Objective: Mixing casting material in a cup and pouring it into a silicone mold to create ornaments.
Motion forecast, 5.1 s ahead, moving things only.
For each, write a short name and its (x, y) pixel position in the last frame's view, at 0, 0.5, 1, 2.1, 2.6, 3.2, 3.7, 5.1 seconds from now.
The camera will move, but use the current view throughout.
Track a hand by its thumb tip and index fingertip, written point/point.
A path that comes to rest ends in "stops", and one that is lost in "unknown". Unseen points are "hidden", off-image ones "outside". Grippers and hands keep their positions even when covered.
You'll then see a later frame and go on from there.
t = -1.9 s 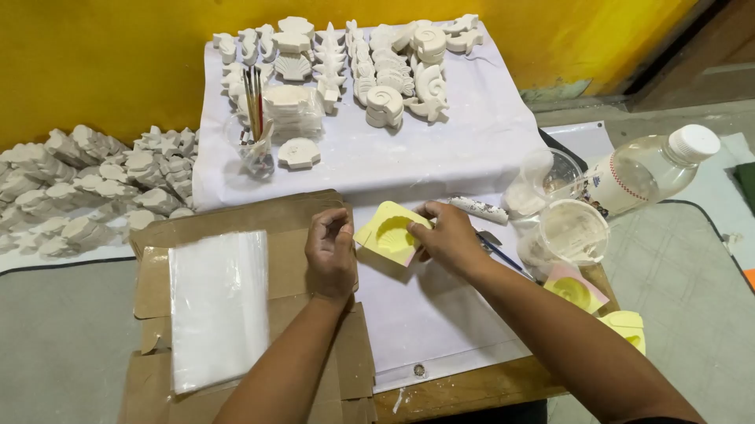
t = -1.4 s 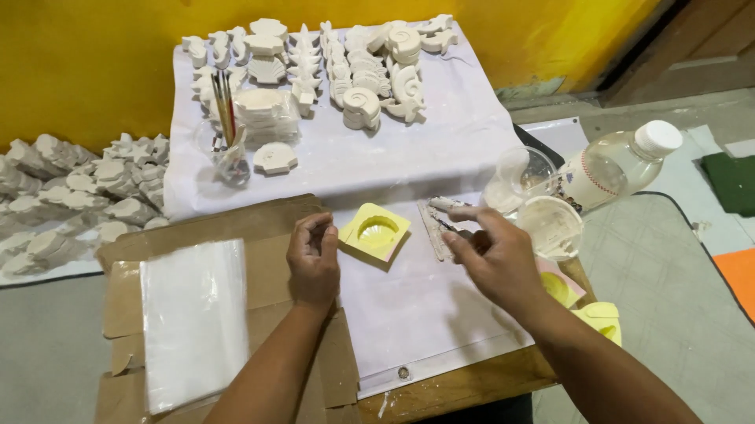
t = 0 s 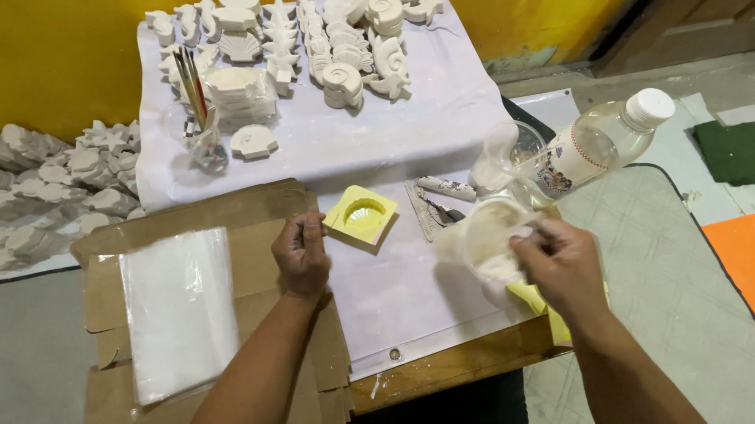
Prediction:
plaster-coated mixing cup: (490, 241) (388, 265) (386, 282) (386, 276) (362, 290) stops
clear plastic water bottle: (590, 151) (590, 151) (590, 151) (590, 151) (606, 172) (632, 220) (516, 238) (464, 254)
white bottle cap: (650, 108) (650, 108) (650, 108) (650, 108) (679, 131) (622, 155) (553, 183) (411, 218)
left hand: (309, 215)/(325, 221) (322, 219)/(328, 214) (324, 224)/(331, 216) (397, 316)/(384, 236) (309, 226)/(321, 206) (375, 252)/(393, 238) (329, 191)/(343, 172) (453, 214)/(385, 230)
right hand: (514, 243)/(512, 234) (411, 247)/(410, 252) (413, 262)/(405, 235) (578, 175)/(669, 147) (567, 178)/(638, 144) (609, 237)/(696, 188) (495, 275)/(540, 167) (474, 284)/(457, 198)

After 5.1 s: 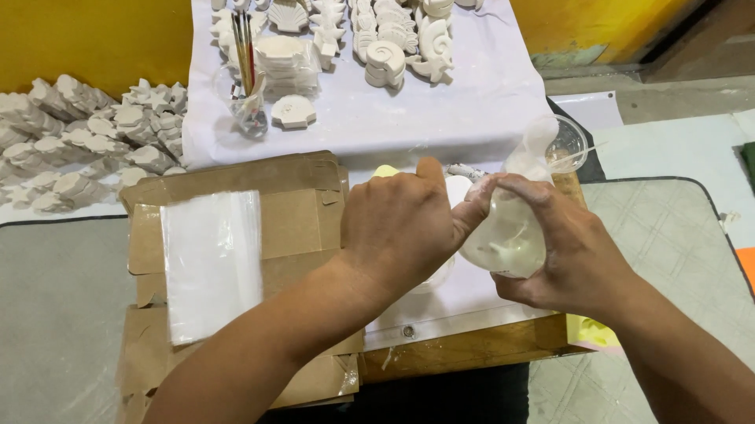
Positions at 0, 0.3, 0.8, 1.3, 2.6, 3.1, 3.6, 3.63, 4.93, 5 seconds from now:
clear plastic water bottle: (505, 233) (507, 241) (512, 256) (516, 257) (516, 255) (509, 251) (521, 200) (520, 197) (549, 208) (545, 192)
white bottle cap: (458, 192) (394, 168) (383, 220) (381, 221) (379, 222) (380, 221) (458, 153) (470, 151) (532, 155) (531, 157)
left hand: (496, 196)/(422, 206) (379, 168)/(400, 196) (368, 224)/(404, 209) (364, 220)/(407, 211) (359, 221)/(405, 212) (362, 221)/(407, 211) (490, 167)/(446, 166) (501, 165)/(449, 161) (528, 199)/(594, 138) (587, 245)/(593, 75)
right hand: (501, 271)/(498, 183) (517, 293)/(503, 193) (533, 301)/(492, 214) (519, 304)/(473, 213) (519, 300)/(472, 212) (522, 299)/(478, 210) (511, 252)/(531, 141) (506, 247)/(532, 138) (527, 254)/(533, 136) (533, 259)/(539, 130)

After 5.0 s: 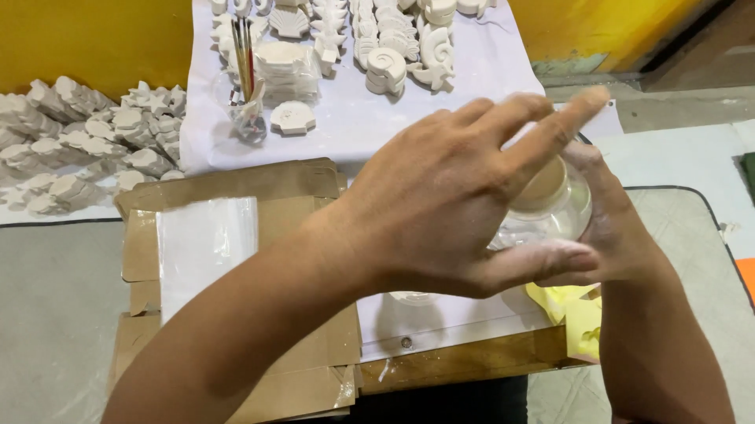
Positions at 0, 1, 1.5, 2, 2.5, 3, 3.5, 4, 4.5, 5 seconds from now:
plaster-coated mixing cup: (414, 297) (414, 297) (414, 297) (414, 297) (415, 269) (396, 247) stops
clear plastic water bottle: (549, 212) (667, 183) (624, 184) stops
white bottle cap: (533, 174) outside (699, 150) stops
clear plastic cup of powder: (532, 158) (532, 158) (532, 158) (568, 164) (550, 156) (480, 229) (524, 216) (376, 176) (356, 195) (361, 188)
clear plastic spoon: (567, 168) (567, 168) (567, 168) (568, 167) (553, 153) (477, 218) (515, 170) (391, 194) (368, 194) (374, 185)
left hand: (592, 267)/(597, 94) (341, 157)/(353, 159) (352, 190)/(350, 173) (361, 262)/(370, 203) (422, 316)/(407, 240) (409, 295)/(362, 208) (468, 298)/(393, 141) (397, 193)/(350, 129) (371, 191)/(344, 149) (372, 186)/(352, 146)
right hand: (535, 276)/(541, 146) (618, 187)/outside (582, 184)/(704, 167) (541, 207)/(556, 185) (536, 186)/(535, 183) (483, 255)/(477, 253) (520, 251)/(521, 234) (413, 213)/(447, 143) (393, 213)/(380, 205) (391, 192)/(383, 191)

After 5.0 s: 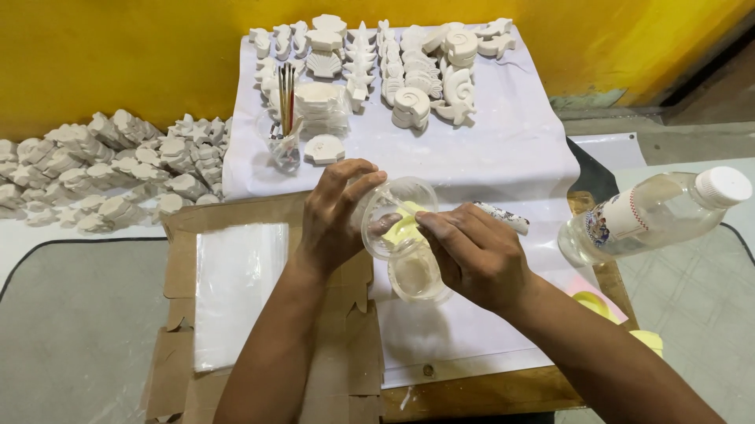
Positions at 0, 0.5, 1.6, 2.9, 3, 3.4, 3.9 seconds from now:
clear plastic cup of powder: (395, 217) (395, 204) (396, 194) (390, 187) (393, 188) (399, 193) (400, 192)
clear plastic spoon: (403, 213) (413, 209) (412, 190) (407, 189) (408, 188) stops
left hand: (401, 214)/(385, 177) (395, 206)/(378, 171) (373, 201)/(370, 158) (391, 211)/(369, 158) (387, 209)/(370, 162) (382, 208)/(376, 165) (387, 212)/(376, 165)
right hand: (422, 221)/(415, 220) (440, 217)/(434, 214) (437, 183)/(432, 190) (434, 179)/(428, 183) (440, 171)/(430, 183) (433, 174)/(431, 188) (437, 174)/(439, 193)

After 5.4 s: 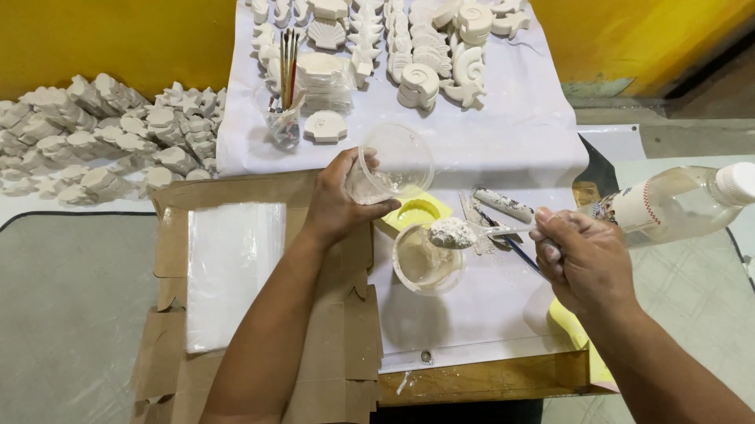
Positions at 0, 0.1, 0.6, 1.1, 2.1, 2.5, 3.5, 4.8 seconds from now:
clear plastic cup of powder: (390, 165) (389, 162) (386, 161) (384, 163) (403, 183) (392, 170) (371, 150) (527, 105)
clear plastic spoon: (486, 232) (484, 244) (454, 265) (469, 255) (433, 181) (456, 176) (487, 234) (543, 102)
left hand: (398, 204)/(373, 157) (396, 204)/(373, 156) (398, 201)/(371, 156) (397, 203)/(364, 152) (395, 193)/(380, 154) (390, 191)/(368, 146) (390, 187)/(350, 140) (386, 303)/(419, 201)
right hand: (540, 211)/(539, 235) (537, 226)/(536, 246) (485, 284)/(486, 284) (524, 271)/(522, 283) (465, 166)/(459, 188) (509, 163)/(507, 182) (562, 245)/(563, 267) (495, 100)/(568, 69)

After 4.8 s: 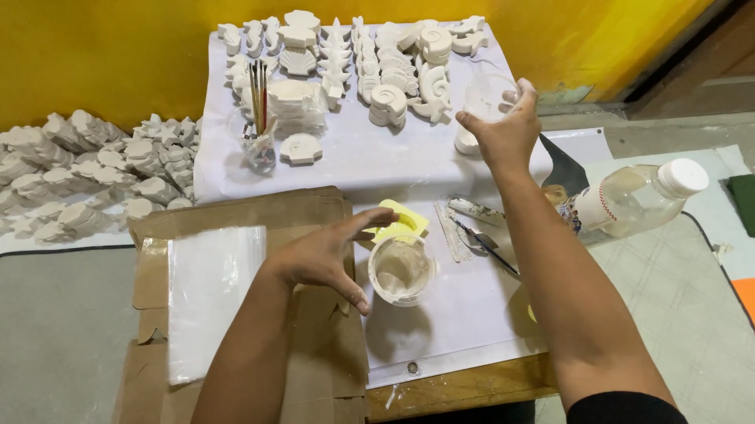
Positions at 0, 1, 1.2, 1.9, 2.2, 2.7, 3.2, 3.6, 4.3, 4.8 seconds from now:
plaster-coated mixing cup: (401, 271) (405, 267) (406, 271) (423, 287) (423, 282) (433, 284) (425, 281) (420, 277) (426, 277) (427, 279)
plaster-coated stirrer: (403, 258) (407, 255) (403, 260) (425, 276) (425, 286) (436, 284) (424, 279) (417, 275) (421, 282) (422, 285)
left hand: (364, 311)/(391, 211) (398, 309)/(417, 246) (409, 308)/(424, 253) (422, 303)/(432, 251) (422, 302)/(435, 248) (428, 302)/(433, 257) (424, 305)/(432, 252) stops
right hand: (458, 113)/(521, 80) (454, 177)/(532, 127) (397, 260)/(398, 245) (434, 274)/(426, 275) (433, 288)/(435, 290) (439, 293)/(438, 286) (437, 282)/(433, 283) (419, 276)/(419, 282) (434, 280)/(435, 289) (433, 288)/(427, 293)

